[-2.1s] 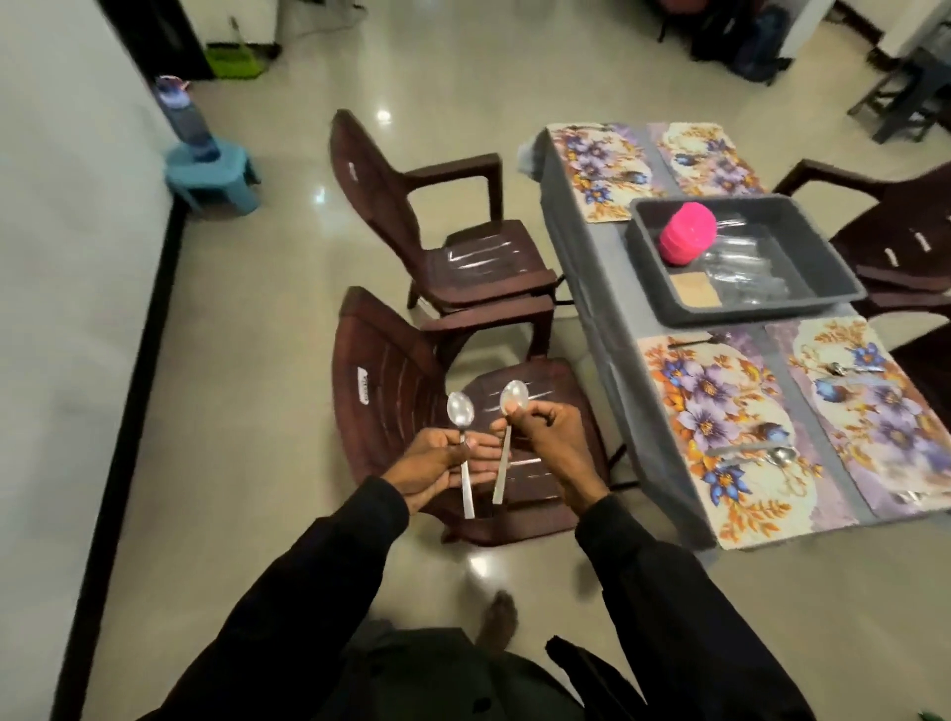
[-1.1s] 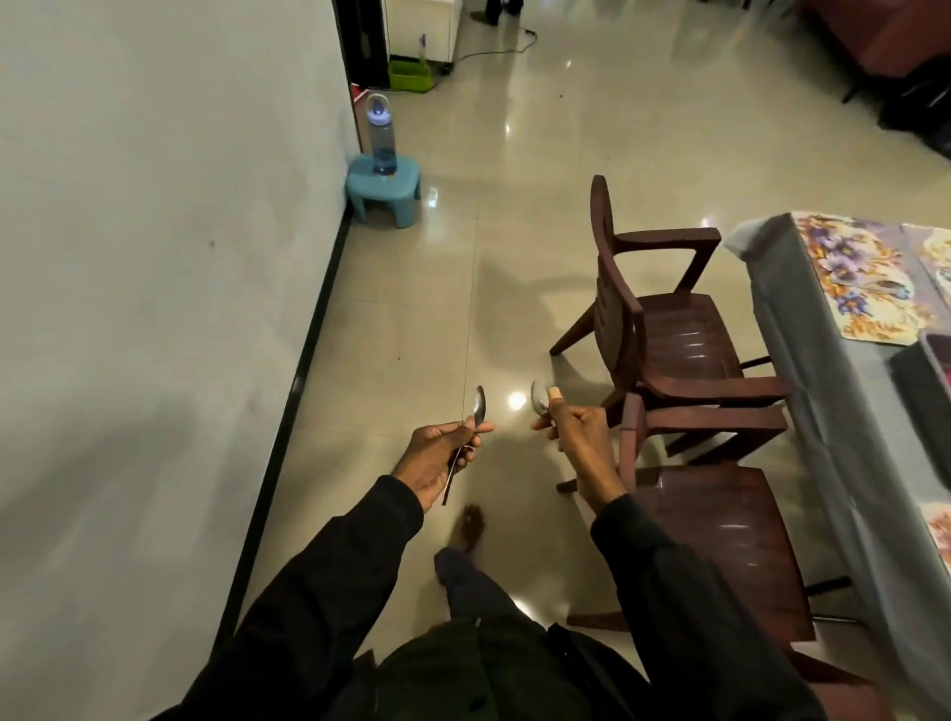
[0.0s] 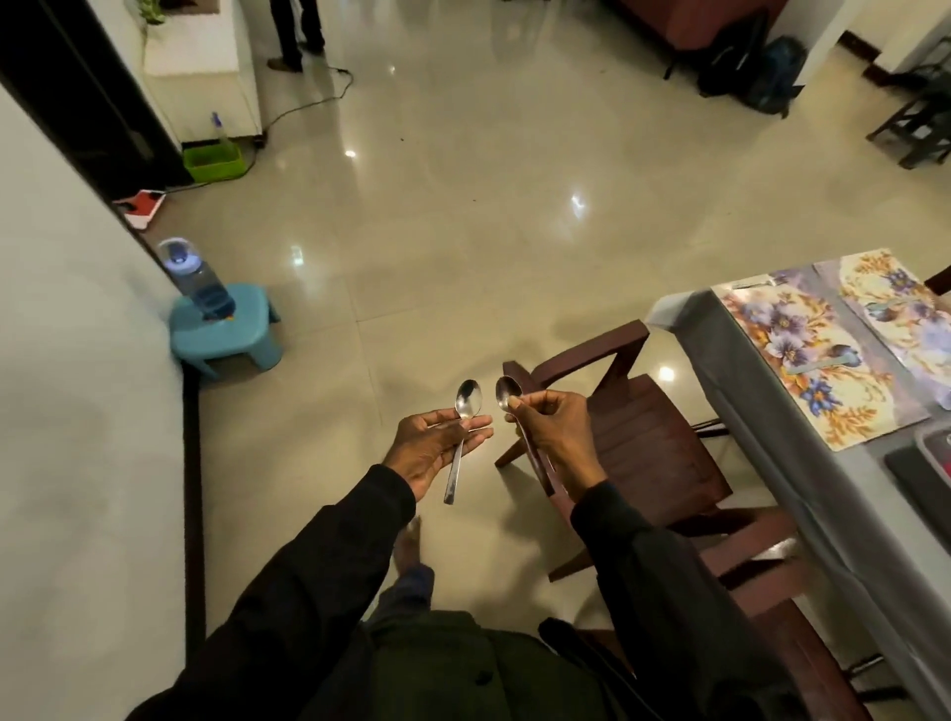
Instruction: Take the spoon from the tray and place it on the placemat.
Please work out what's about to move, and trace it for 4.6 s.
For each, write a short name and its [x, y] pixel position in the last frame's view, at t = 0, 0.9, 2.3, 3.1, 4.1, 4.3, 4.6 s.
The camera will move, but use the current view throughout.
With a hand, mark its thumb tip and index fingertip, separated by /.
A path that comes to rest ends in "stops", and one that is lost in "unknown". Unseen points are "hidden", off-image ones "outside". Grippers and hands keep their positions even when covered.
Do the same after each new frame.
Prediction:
metal spoon: [520, 424] [546, 232] [749, 263] [823, 370] stops
metal spoon: [461, 434] [510, 174] [751, 172] [829, 209] [845, 182] [864, 166] [891, 136]
left hand: [475, 423]/[473, 417] [512, 206]/[518, 205] [733, 204]/[735, 217] [804, 238]/[802, 247] [822, 211]/[815, 222] [839, 198]/[837, 209] [870, 167]/[868, 180]
right hand: [512, 400]/[512, 410] [540, 223]/[548, 223] [748, 256]/[754, 256] [826, 368]/[820, 366] [857, 306]/[854, 304] [863, 230]/[855, 234] [885, 174]/[869, 182]

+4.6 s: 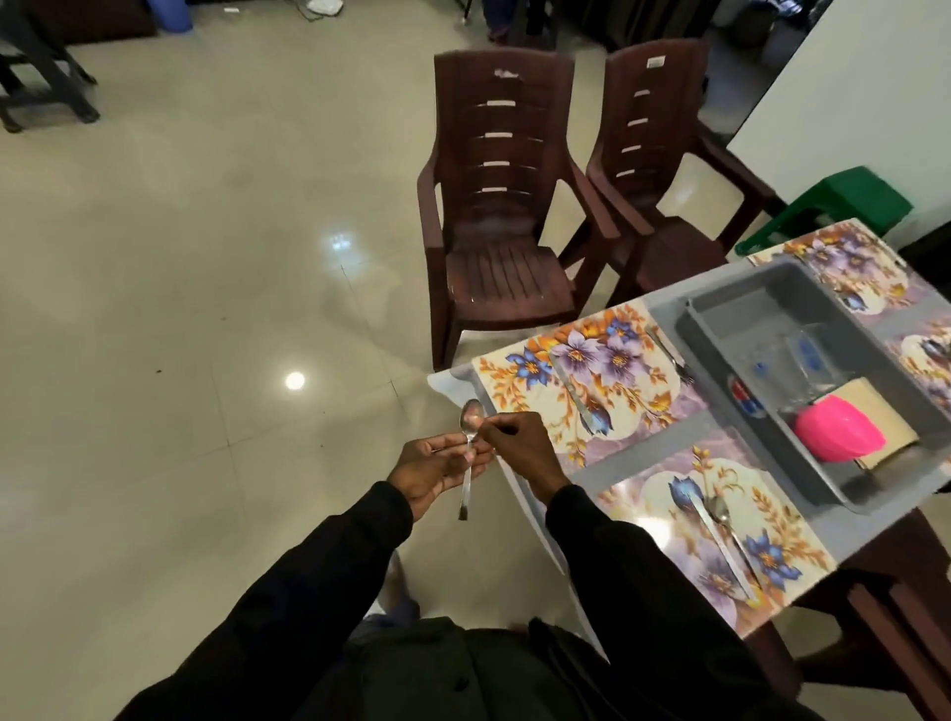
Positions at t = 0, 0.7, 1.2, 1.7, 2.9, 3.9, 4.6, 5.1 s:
metal spoon: [470, 450] [471, 325] [530, 272] [562, 336] [559, 417] [556, 386] [556, 386] hidden
left hand: [476, 456]/[474, 441] [390, 309]/[394, 313] [462, 217]/[465, 228] [539, 238]/[543, 247] [561, 221]/[562, 243] [514, 190]/[519, 205] [396, 61]/[396, 70] outside
right hand: [478, 424]/[482, 445] [466, 325]/[468, 320] [529, 276]/[527, 270] [554, 341]/[551, 340] [559, 409]/[546, 423] [533, 284]/[518, 284] [419, 71]/[422, 84] outside

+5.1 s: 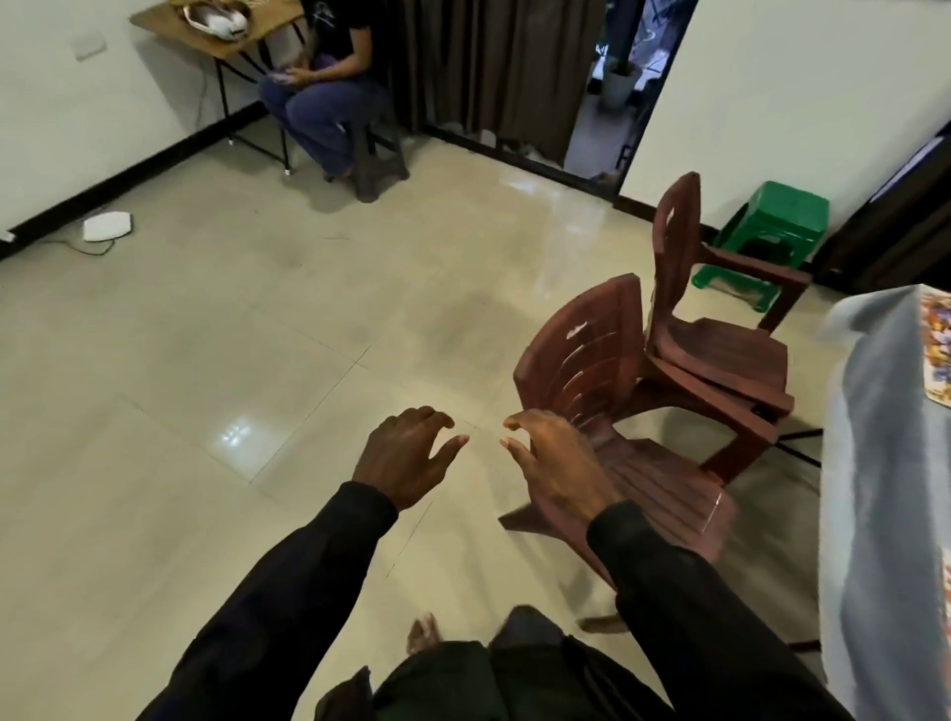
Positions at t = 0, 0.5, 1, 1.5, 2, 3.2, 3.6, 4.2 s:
left hand: [463, 436]/[447, 429] [466, 302]/[457, 305] [515, 203]/[508, 215] [551, 138]/[558, 143] [623, 112]/[630, 115] [818, 99]/[820, 109] [900, 125]/[901, 136] outside
right hand: [505, 438]/[506, 421] [498, 317]/[509, 307] [541, 224]/[551, 226] [562, 148]/[581, 156] [628, 114]/[650, 120] [819, 100]/[828, 117] [892, 137]/[899, 153] outside

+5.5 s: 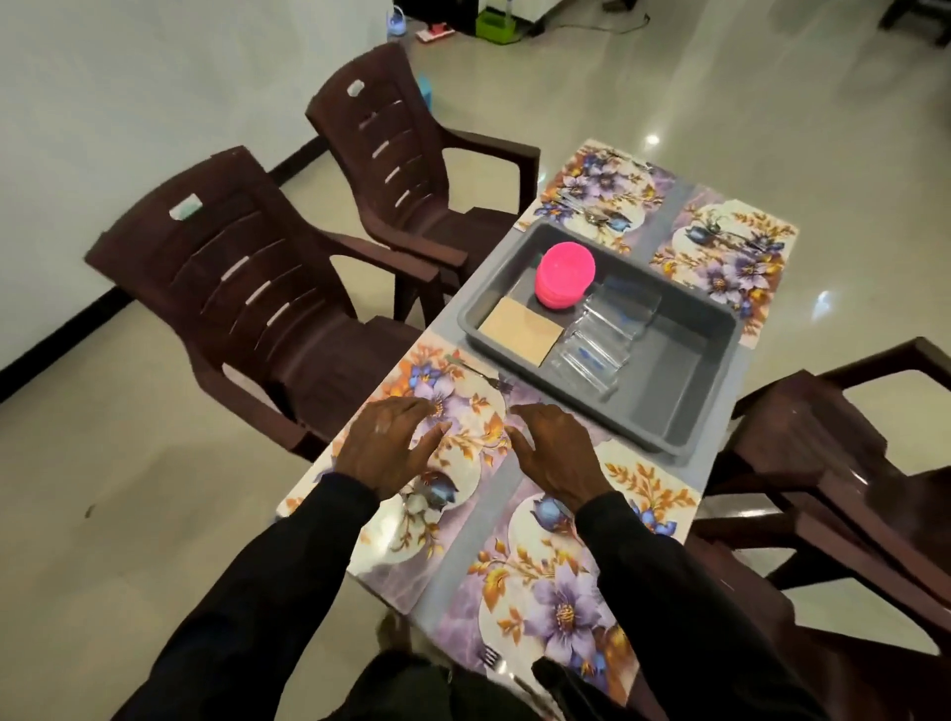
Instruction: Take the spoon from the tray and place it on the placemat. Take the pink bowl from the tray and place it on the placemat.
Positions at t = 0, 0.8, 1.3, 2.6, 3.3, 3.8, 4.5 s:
pink bowl: [563, 279] [563, 279] [564, 276] [501, 350] [454, 499] [546, 562] [558, 569]
pink bowl: hidden hidden hidden [496, 353] [453, 505] [419, 556] [413, 597]
pink bowl: hidden hidden hidden [492, 355] [451, 508] [419, 563] [413, 601]
pink bowl: hidden hidden hidden [490, 359] [450, 511] [419, 565] [413, 603]
left hand: [440, 428]/[427, 415] [491, 316]/[490, 314] [499, 294]/[497, 295] [453, 353]/[468, 365] [437, 476]/[456, 483] [403, 534]/[418, 530] [385, 570]/[407, 563]
right hand: [510, 432]/[516, 415] [555, 340]/[552, 329] [577, 269]/[588, 279] [517, 356]/[524, 331] [493, 473]/[490, 468] [583, 553]/[581, 577] [445, 583]/[453, 575]

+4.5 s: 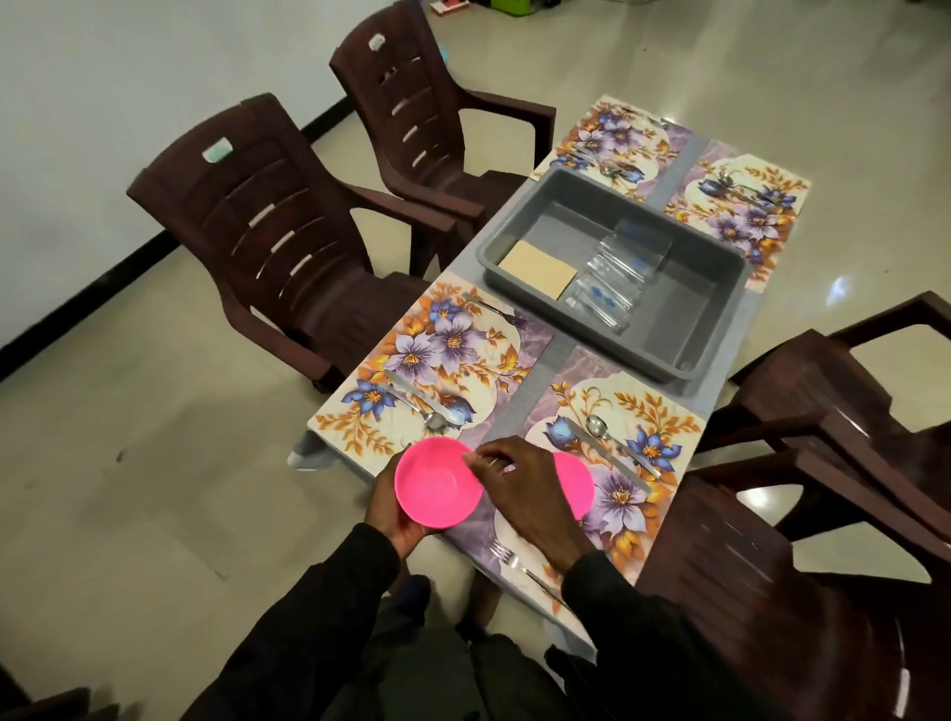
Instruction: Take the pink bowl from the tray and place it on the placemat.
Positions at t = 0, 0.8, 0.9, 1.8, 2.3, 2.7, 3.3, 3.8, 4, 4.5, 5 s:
pink bowl: [438, 480] [461, 347] [473, 350] [485, 355] stops
pink bowl: [438, 483] [362, 389] [349, 382] [270, 312] [94, 250] outside [56, 78] [147, 25] outside outside outside
pink bowl: [438, 485] [362, 391] [349, 384] [280, 323] [101, 255] [2, 187] [61, 84] [149, 30] outside outside outside
left hand: [413, 453]/[432, 453] [341, 357]/[361, 369] [329, 349]/[349, 360] [257, 292]/[284, 303] [65, 227]/[104, 240] outside/[4, 172] [42, 58]/[71, 76] [143, 8]/[160, 27] outside outside outside
right hand: [469, 458]/[475, 457] [491, 356]/[490, 350] [501, 361]/[504, 358] [279, 268]/[289, 279] [114, 224]/[114, 225] outside/[11, 151] [67, 54]/[82, 63] [160, 10]/[172, 17] outside outside outside

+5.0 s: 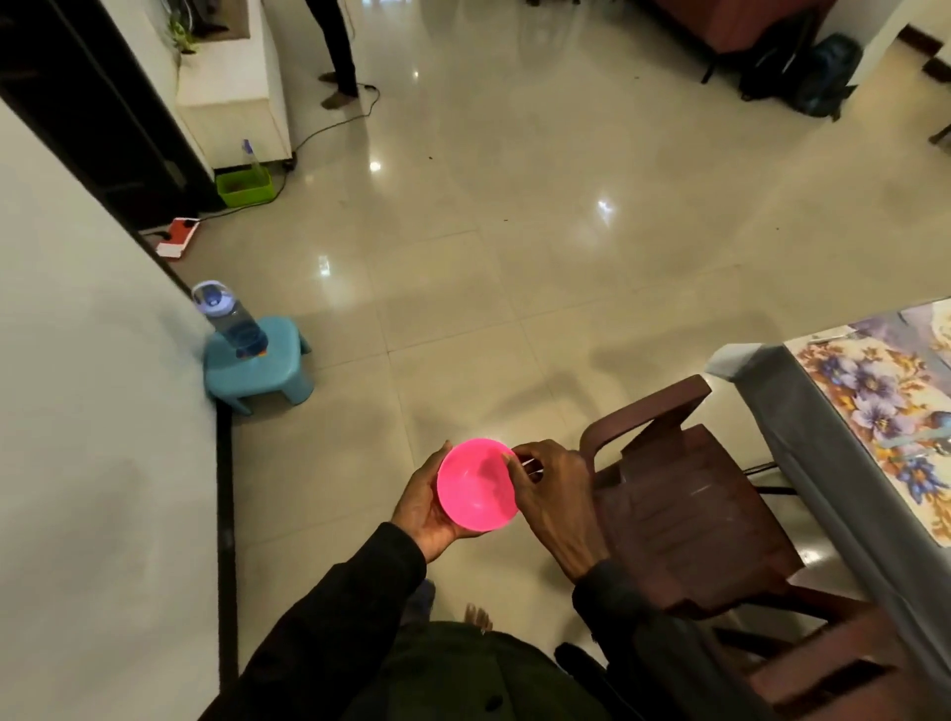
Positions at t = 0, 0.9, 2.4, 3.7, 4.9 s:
pink bowl: [478, 485] [558, 281] [829, 230] [904, 377] [914, 387]
pink bowl: [478, 486] [558, 264] [839, 212] [934, 273] outside
left hand: [456, 451]/[473, 458] [556, 232]/[562, 260] [863, 194]/[857, 211] outside/[949, 285] outside
right hand: [506, 451]/[510, 453] [587, 243]/[591, 253] [883, 207]/[872, 217] [946, 378]/[938, 384] outside

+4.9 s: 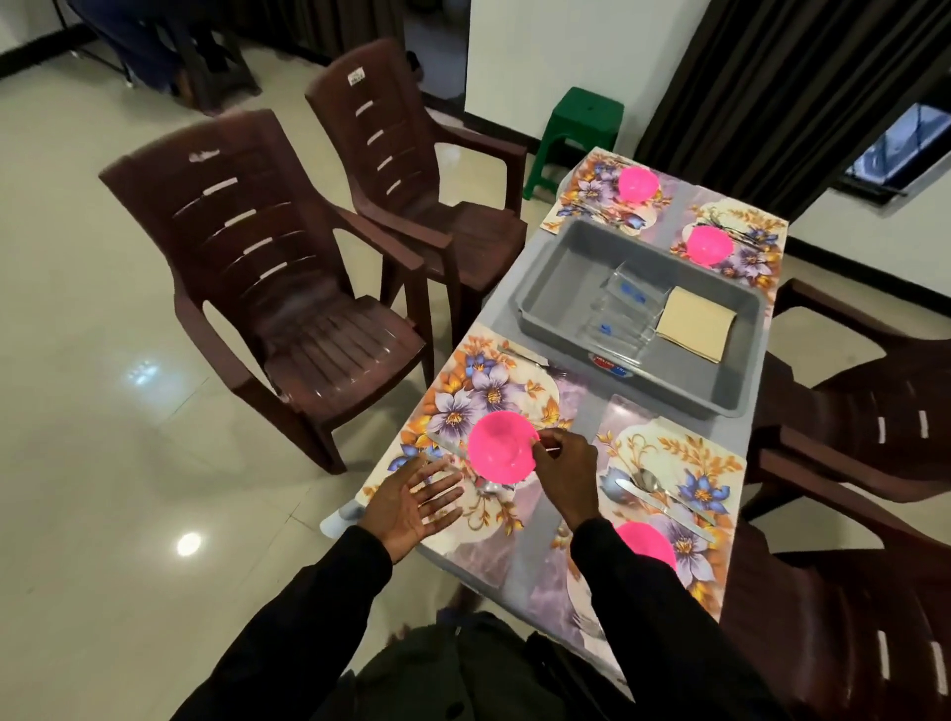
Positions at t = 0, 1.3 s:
pink bowl: [504, 447] [529, 396]
left hand: [422, 458]/[446, 466] [497, 335]/[511, 353]
right hand: [532, 439]/[527, 440] [594, 397]/[585, 389]

